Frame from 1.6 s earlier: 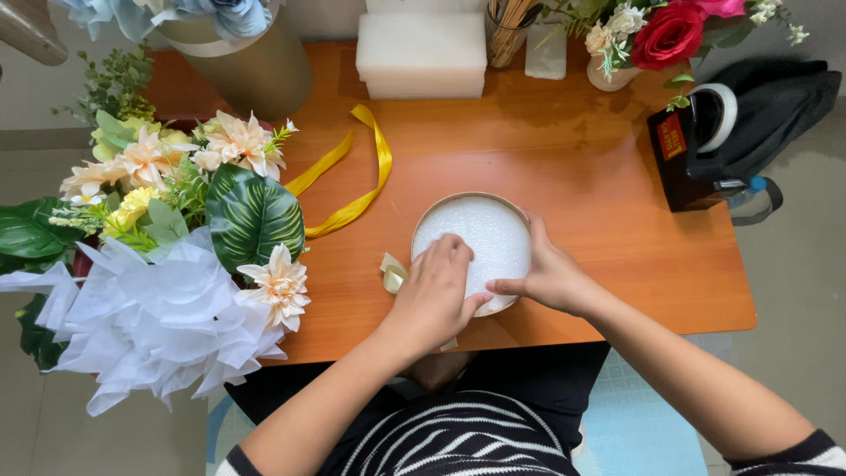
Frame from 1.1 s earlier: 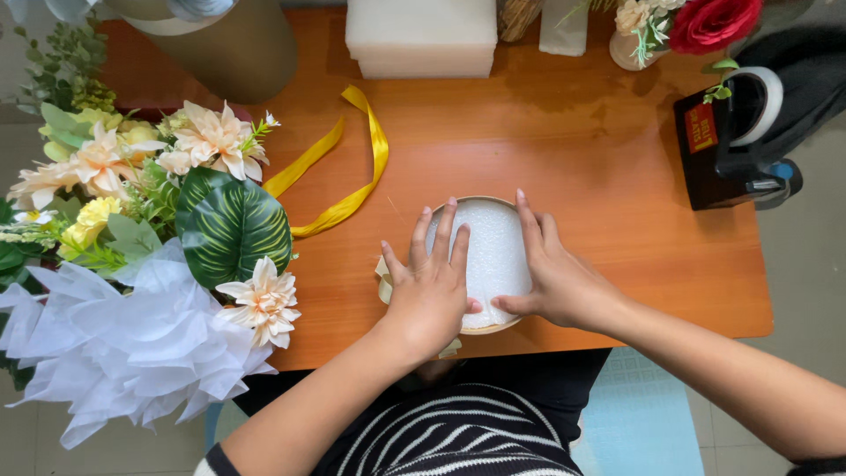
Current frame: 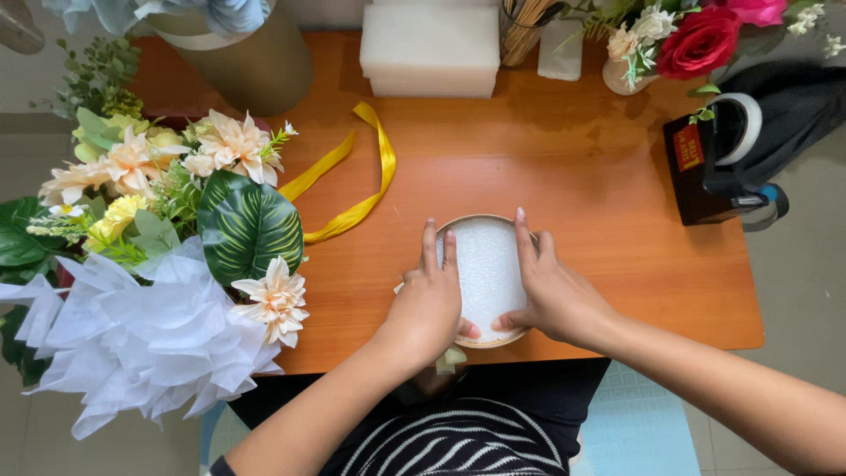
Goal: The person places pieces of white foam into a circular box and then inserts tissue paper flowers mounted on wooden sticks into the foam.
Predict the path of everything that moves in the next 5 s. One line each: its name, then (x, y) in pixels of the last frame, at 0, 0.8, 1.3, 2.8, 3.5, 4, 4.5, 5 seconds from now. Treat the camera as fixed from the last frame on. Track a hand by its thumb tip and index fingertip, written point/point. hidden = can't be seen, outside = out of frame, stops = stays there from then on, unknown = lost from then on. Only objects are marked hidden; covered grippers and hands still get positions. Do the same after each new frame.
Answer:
round gold box with cream ribbon bow: (481, 282) (483, 280) (483, 280) (496, 262) stops
white foam disc: (481, 280) (483, 280) (483, 281) (496, 262) stops
left hand: (478, 337)/(443, 239) (460, 233)/(463, 219) (476, 222)/(472, 221) (487, 208)/(470, 205) (489, 205)/(477, 206) (489, 209)/(481, 204) (451, 226)/(450, 213) (446, 233)/(450, 223)
right hand: (497, 333)/(523, 215) (484, 231)/(482, 221) (481, 231)/(487, 224) (523, 210)/(525, 215) (514, 210)/(514, 211) (506, 210)/(506, 205) (534, 233)/(527, 221) (536, 235)/(531, 227)

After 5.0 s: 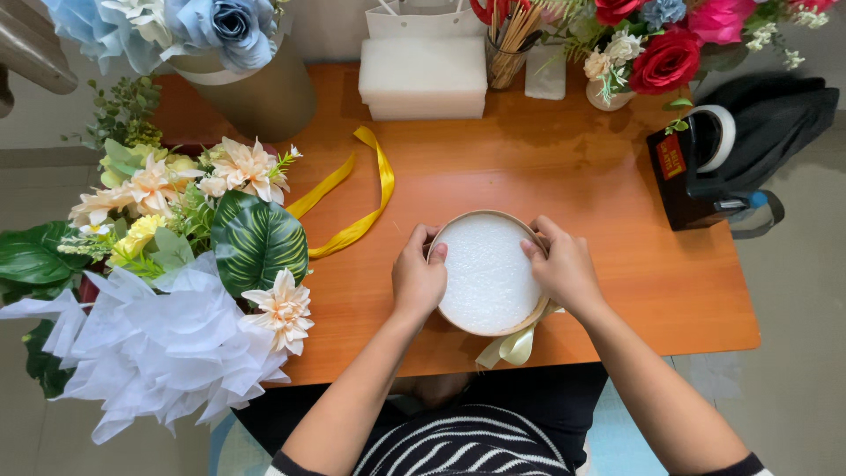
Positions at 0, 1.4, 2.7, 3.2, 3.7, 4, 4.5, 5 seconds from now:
round gold box with cream ribbon bow: (488, 274) (479, 275) (461, 264) (468, 259) (468, 259) (468, 259) (468, 259) (450, 252)
white foam disc: (488, 274) (479, 274) (456, 262) (465, 261) (465, 261) (465, 261) (465, 261) (450, 252)
white tissue paper flower on a stick: hidden hidden hidden hidden (102, 329) (387, 370) (559, 338) (586, 308)
left hand: (441, 244)/(445, 235) (480, 240)/(492, 218) (383, 272)/(380, 230) (112, 344)/(59, 289) (51, 324)/(73, 323) (356, 354)/(359, 358) (462, 297)/(476, 282) (491, 307)/(485, 268)
right hand: (527, 244)/(522, 237) (507, 249)/(492, 223) (492, 222)/(488, 201) (582, 271)/(570, 248) (594, 294)/(581, 273) (491, 340)/(493, 317) (526, 312)/(529, 301) (535, 299)/(537, 293)

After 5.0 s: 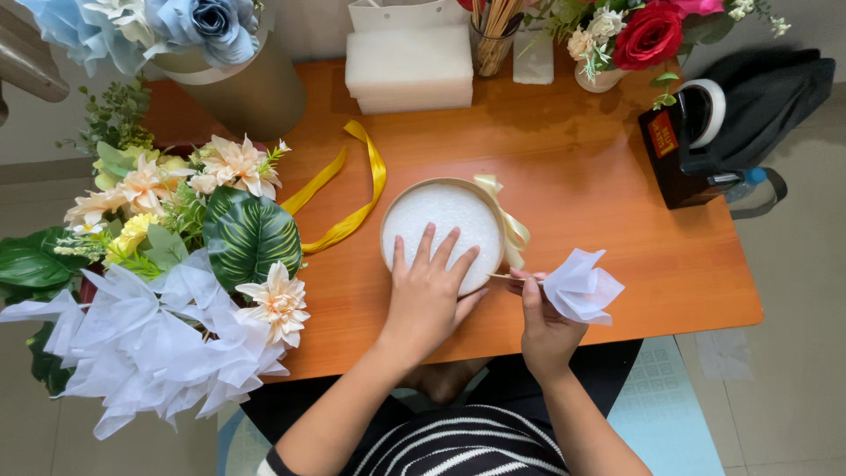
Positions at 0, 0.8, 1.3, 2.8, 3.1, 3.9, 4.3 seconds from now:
white tissue paper flower on a stick: (579, 287) (542, 246) (545, 251) (523, 249) (514, 260) (510, 256) (509, 249)
left hand: (484, 291)/(476, 252) (467, 242)/(472, 239) (469, 250)/(475, 242) (486, 245)/(478, 250) (479, 243)/(477, 253) (482, 244)/(478, 252) (475, 242)/(472, 248)
right hand: (528, 281)/(530, 275) (501, 249)/(499, 246) (504, 252)/(501, 246) (482, 259)/(496, 250) (490, 254)/(499, 259) (484, 257)/(501, 262) (484, 248)/(495, 261)

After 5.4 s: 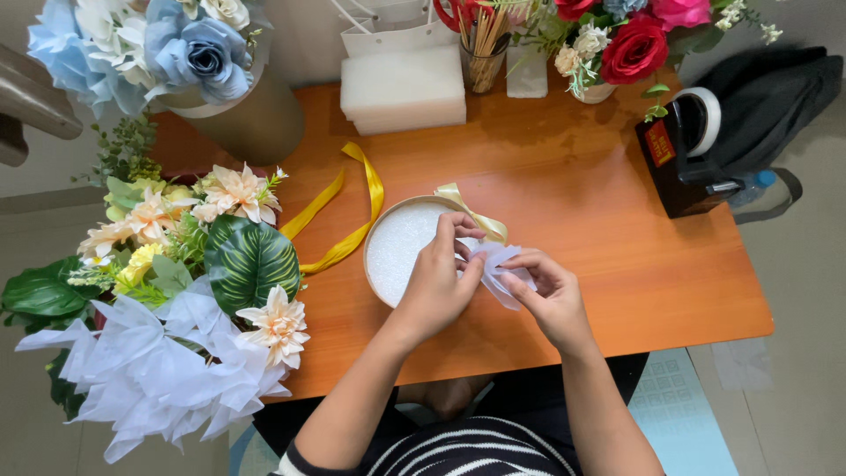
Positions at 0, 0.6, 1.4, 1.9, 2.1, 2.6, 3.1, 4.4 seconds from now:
left hand: (479, 255)/(470, 227) (462, 273)/(485, 264) (460, 266)/(471, 268) (459, 263)/(472, 273) (459, 266)/(471, 271) (472, 272)/(459, 247) (163, 375)/(165, 348) (382, 410)/(380, 395)
right hand: (503, 280)/(505, 269) (493, 271)/(498, 278) (487, 282)/(482, 272) (487, 275)/(483, 274) (486, 277)/(483, 277) (488, 275)/(504, 270) (567, 268)/(569, 264) (458, 355)/(438, 363)

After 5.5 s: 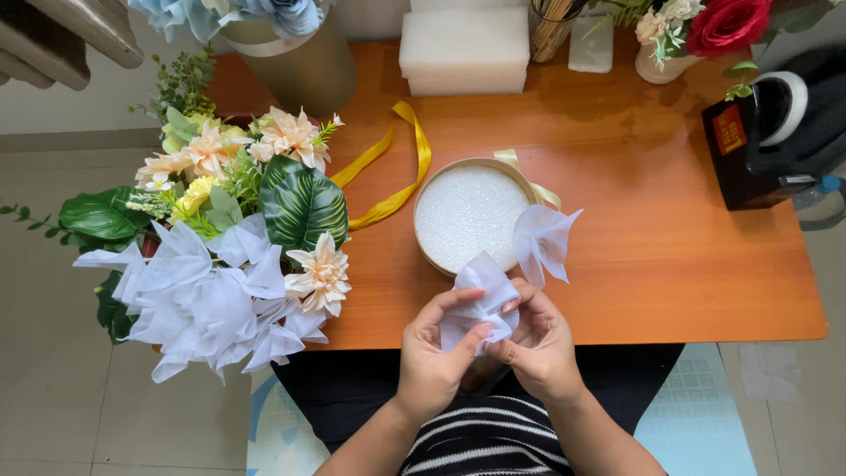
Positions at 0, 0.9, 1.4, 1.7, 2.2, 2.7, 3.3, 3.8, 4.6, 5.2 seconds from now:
white tissue paper flower on a stick: (480, 304) (581, 352) (557, 361) (555, 361) (588, 323) (590, 309) (565, 298) (554, 295) (551, 280) (540, 266)
left hand: (489, 327)/(480, 295) (483, 388)/(487, 375) (503, 251)/(512, 252) (512, 246)/(524, 245) (498, 240)/(510, 235) (508, 253)/(513, 246) (507, 251)/(508, 254) (516, 252)/(516, 250) (517, 254)/(517, 252) (510, 244)/(506, 245)
right hand: (489, 343)/(510, 316) (534, 303)/(530, 290) (521, 299)/(526, 296) (516, 305)/(516, 299) (541, 278)/(540, 267) (534, 272)/(538, 262) (514, 260)/(529, 247) (506, 255)/(525, 250) (517, 262)/(529, 265) (517, 266)/(521, 266)

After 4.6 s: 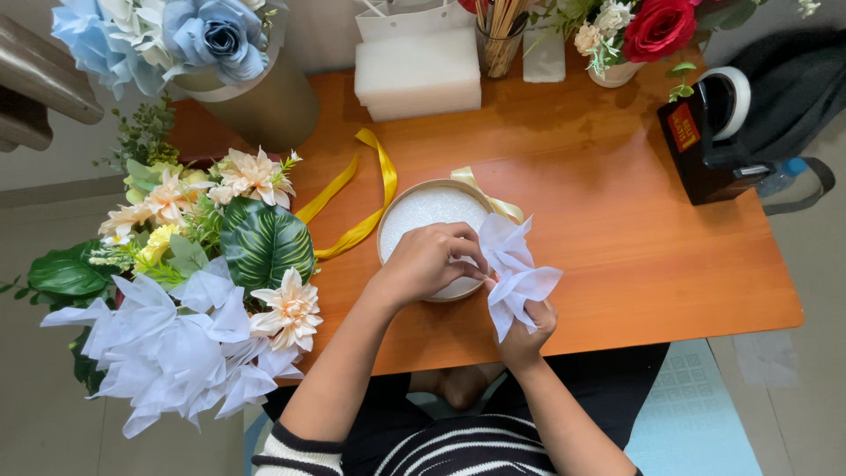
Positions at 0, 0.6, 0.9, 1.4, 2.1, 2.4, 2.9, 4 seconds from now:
white tissue paper flower on a stick: (518, 295) (509, 281) (512, 287) (506, 278) stops
left hand: (482, 273)/(481, 271) (475, 263)/(471, 265) (484, 270)/(477, 270) (478, 261)/(474, 263) (477, 262)/(475, 261) (475, 261)/(474, 260) (489, 314)/(493, 254) (493, 264)/(504, 250)
right hand: (485, 279)/(495, 282) (489, 281)/(493, 281) (486, 287)/(495, 289) (486, 279)/(494, 279) (484, 279)/(497, 283) (485, 282)/(496, 286) (500, 314)/(522, 272) (495, 304)/(513, 256)

